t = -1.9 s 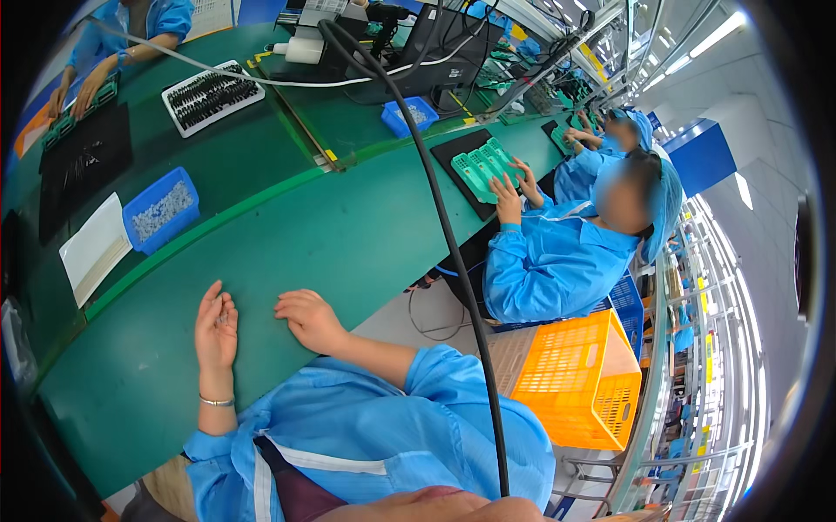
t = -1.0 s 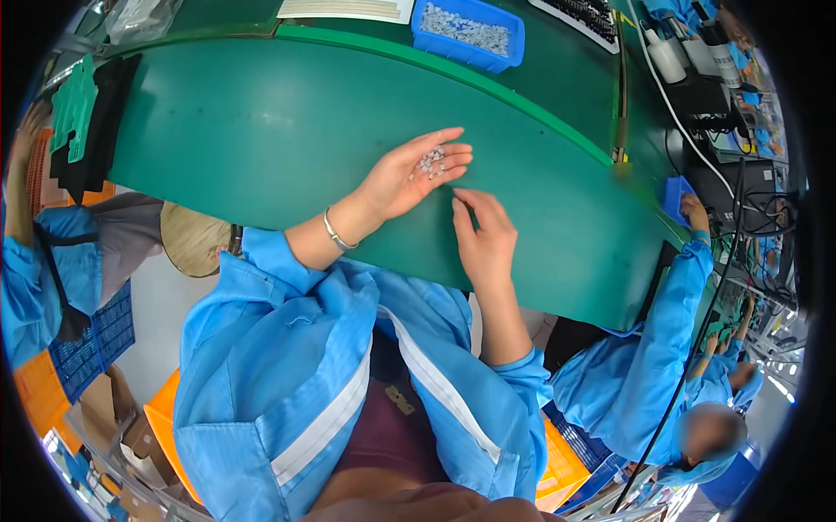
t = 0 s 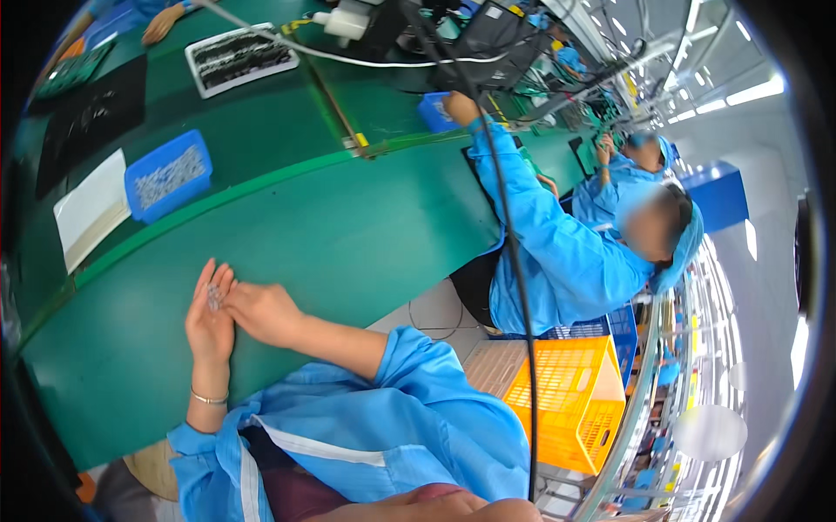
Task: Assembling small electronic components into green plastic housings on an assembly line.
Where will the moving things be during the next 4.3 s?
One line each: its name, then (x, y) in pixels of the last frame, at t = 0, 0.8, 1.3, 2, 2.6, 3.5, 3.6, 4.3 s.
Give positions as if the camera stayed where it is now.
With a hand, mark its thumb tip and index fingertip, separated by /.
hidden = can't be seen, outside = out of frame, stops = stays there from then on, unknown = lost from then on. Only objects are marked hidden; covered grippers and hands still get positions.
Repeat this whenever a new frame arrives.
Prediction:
handful of small translucent parts: (214, 298) (219, 296) (221, 297) (241, 291) hidden hidden hidden hidden
left hand: (201, 288)/(213, 263) (207, 281)/(219, 265) (207, 278)/(220, 265) (225, 269)/(241, 258) (177, 293)/(198, 292) unknown
right hand: (231, 311)/(228, 305) (240, 283)/(240, 282) (247, 287)/(246, 287) (270, 280)/(267, 277) (261, 274)/(261, 276) (257, 280)/(256, 280) (256, 281)/(256, 280) (243, 296)/(243, 291)

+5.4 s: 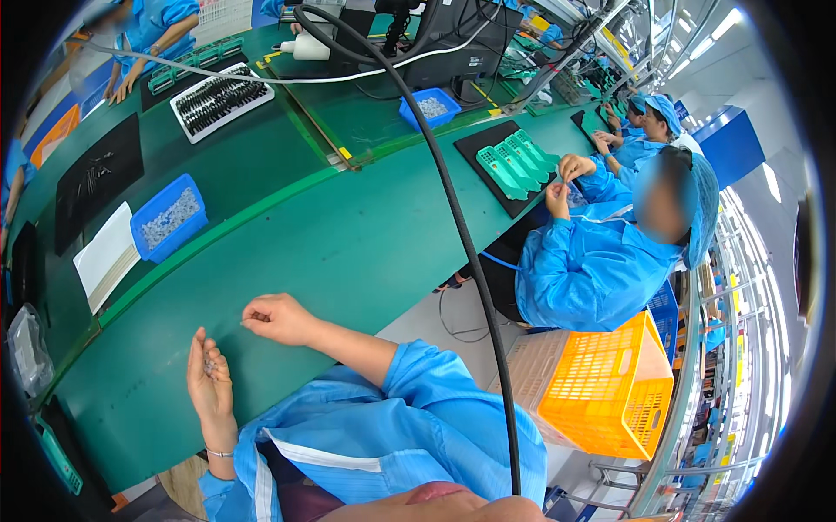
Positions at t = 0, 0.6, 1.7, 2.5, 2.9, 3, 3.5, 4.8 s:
handful of small translucent parts: (210, 364) hidden hidden hidden hidden hidden (130, 458) (128, 446)
black foam mat: (76, 457) (76, 457) (173, 429) (160, 455) (153, 470) stops
green plastic housing: hidden (56, 432) (90, 413) (102, 427) (91, 432) stops
green plastic housing: hidden (79, 427) (108, 395) (111, 407) (100, 417) stops
green plastic housing: hidden (101, 424) (132, 386) (125, 400) (112, 408) stops
green plastic housing: hidden (124, 423) (156, 376) (123, 400) (107, 407) stops
left hand: (194, 344)/(201, 327) (211, 354)/(219, 337) (99, 446)/(103, 444) (99, 446)/(101, 435) (88, 442)/(91, 428) (96, 441)/(100, 427) (114, 442)/(120, 428) (104, 432)/(115, 412)
right hand: (248, 325)/(248, 321) (264, 317)/(264, 313) (249, 319)/(249, 319) (151, 370)/(156, 366) (143, 365)/(153, 360) (144, 364)/(155, 361) (147, 369)/(155, 366) (128, 441)/(122, 438)

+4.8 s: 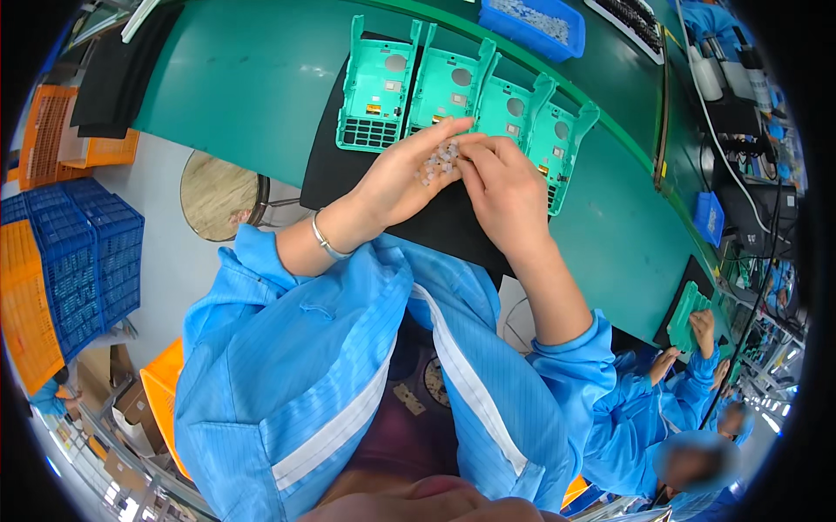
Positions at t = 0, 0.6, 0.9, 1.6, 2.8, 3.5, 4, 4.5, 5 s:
handful of small translucent parts: (441, 161) (425, 171) hidden hidden (381, 151) (337, 149) (333, 136) (337, 137) (344, 142)
left hand: (436, 119)/(473, 123) (435, 137)/(455, 135) (426, 138)/(438, 138) (406, 117)/(419, 114) (386, 119)/(407, 104) (335, 110)/(358, 104) (318, 97)/(354, 91) (312, 100)/(356, 91) (325, 102)/(367, 91)
right hand: (469, 164)/(470, 156) (499, 121)/(500, 124) (494, 118)/(494, 121) (494, 145)/(487, 120) (445, 102)/(448, 108) (440, 93)/(443, 96) (449, 115)/(434, 91) (374, 121)/(370, 111) (364, 106)/(368, 106)

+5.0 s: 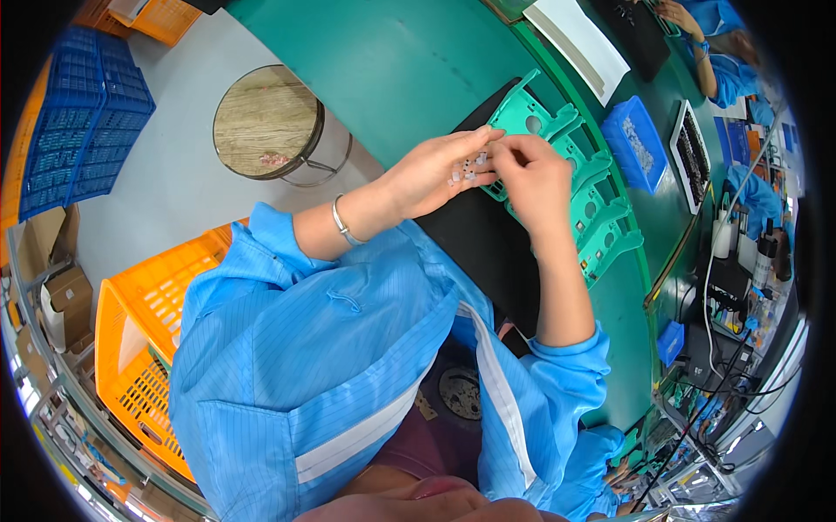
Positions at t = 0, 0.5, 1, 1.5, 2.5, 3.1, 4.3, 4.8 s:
handful of small translucent parts: (469, 168) (447, 149) (439, 153) (504, 95) hidden hidden hidden hidden
black foam mat: (483, 238) (483, 238) (483, 238) (483, 238) (493, 244) (572, 322) (601, 345) (601, 345)
green plastic housing: (522, 120) (522, 120) (522, 120) (522, 120) (502, 138) hidden hidden hidden
green plastic housing: (571, 159) (571, 159) (571, 159) (571, 159) (536, 179) hidden hidden hidden
green plastic housing: (588, 209) (588, 209) (588, 209) (588, 209) (563, 229) hidden hidden hidden
green plastic housing: (605, 248) (605, 248) (605, 248) (605, 248) (592, 269) hidden hidden hidden
left hand: (479, 127)/(508, 137) (455, 117)/(473, 122) (457, 124)/(471, 121) (531, 70)/(540, 68) (468, 112)/(470, 98) outside outside unknown
right hand: (503, 149)/(500, 149) (508, 118)/(510, 123) (507, 124)/(508, 121) (489, 147)/(496, 131) (599, 268)/(598, 257) (647, 361)/(649, 360) (561, 210)/(560, 197) (561, 210)/(560, 197)

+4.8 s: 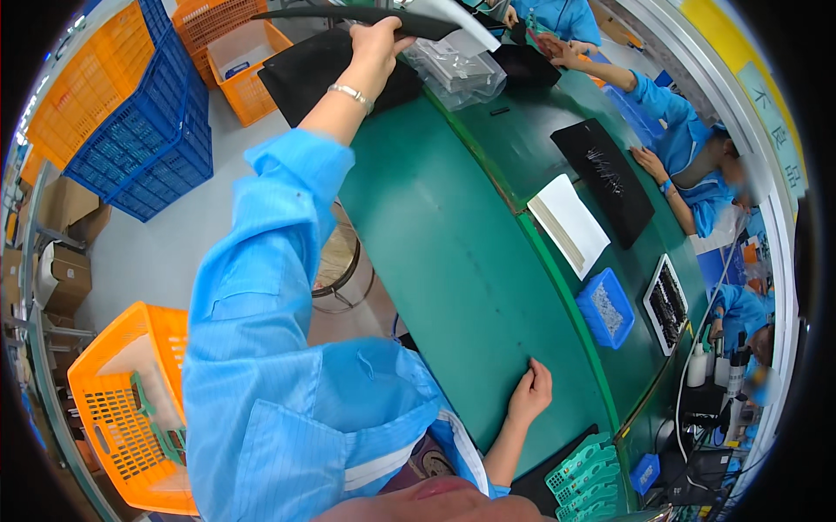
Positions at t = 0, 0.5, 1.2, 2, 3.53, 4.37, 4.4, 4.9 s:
black foam mat: (359, 18) (443, 247) (502, 357) (525, 370) (460, 372) stops
black foam mat: (327, 76) (327, 76) (333, 74) (424, 246) (429, 218) stops
pair of green plastic housings: hidden hidden hidden hidden (190, 433) (191, 424) (191, 424) (144, 367)
left hand: (402, 24)/(386, 24) (449, 331)/(459, 298) (342, 107)/(333, 106) (428, 351)/(431, 340) (158, 373)/(152, 357) (216, 427)/(216, 422) (216, 427)/(216, 422) (136, 354)/(133, 347)
right hand: (533, 372)/(534, 363) (515, 319)/(525, 297) (537, 438)/(555, 423) (567, 432)/(587, 424) (370, 372)/(362, 364) (348, 365)/(343, 357) (346, 365)/(341, 357) (314, 344)/(308, 337)

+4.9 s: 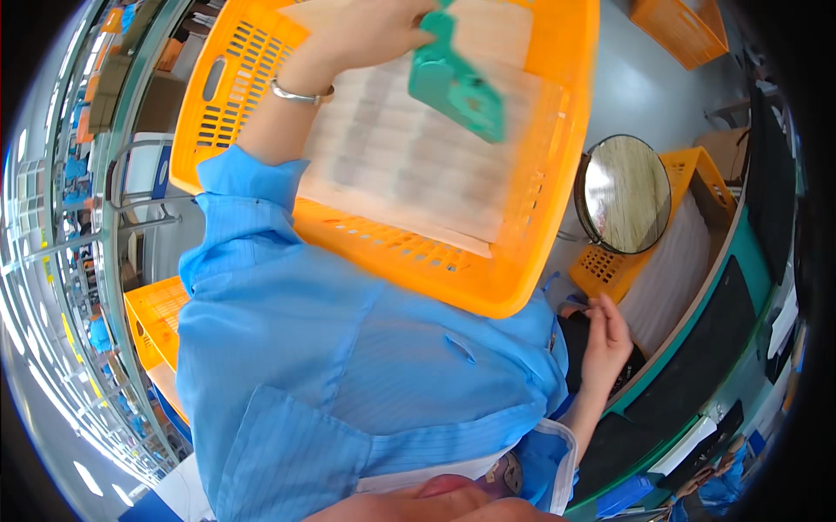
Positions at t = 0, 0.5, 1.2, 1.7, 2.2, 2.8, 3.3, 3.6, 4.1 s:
pair of green plastic housings: (453, 81) (589, 419) (628, 374) (611, 367) (611, 369) (633, 385) (605, 492) (562, 494) (565, 494)
pair of green plastic housings: hidden hidden hidden (443, 142) (442, 128) (393, 123) (462, 2) (668, 444) (610, 439)
white foam sheet: (411, 150) (411, 150) (427, 114) (408, 72) (332, 64) (332, 64) (332, 64) hidden hidden
left hand: (424, 41)/(425, 30) (643, 331)/(665, 316) (483, 212)/(500, 191) (349, 58)/(342, 53) (421, 130)/(429, 125) (389, 121)/(395, 116) outside (708, 420)/(717, 403) (634, 467)/(638, 455)
right hand: (599, 311)/(601, 296) (606, 314)/(642, 279) (632, 364)/(644, 354) (617, 352)/(626, 343) (619, 355)/(632, 346) (618, 367)/(625, 360) (608, 489)/(609, 489) (572, 493)/(572, 498) (572, 488)/(572, 491)

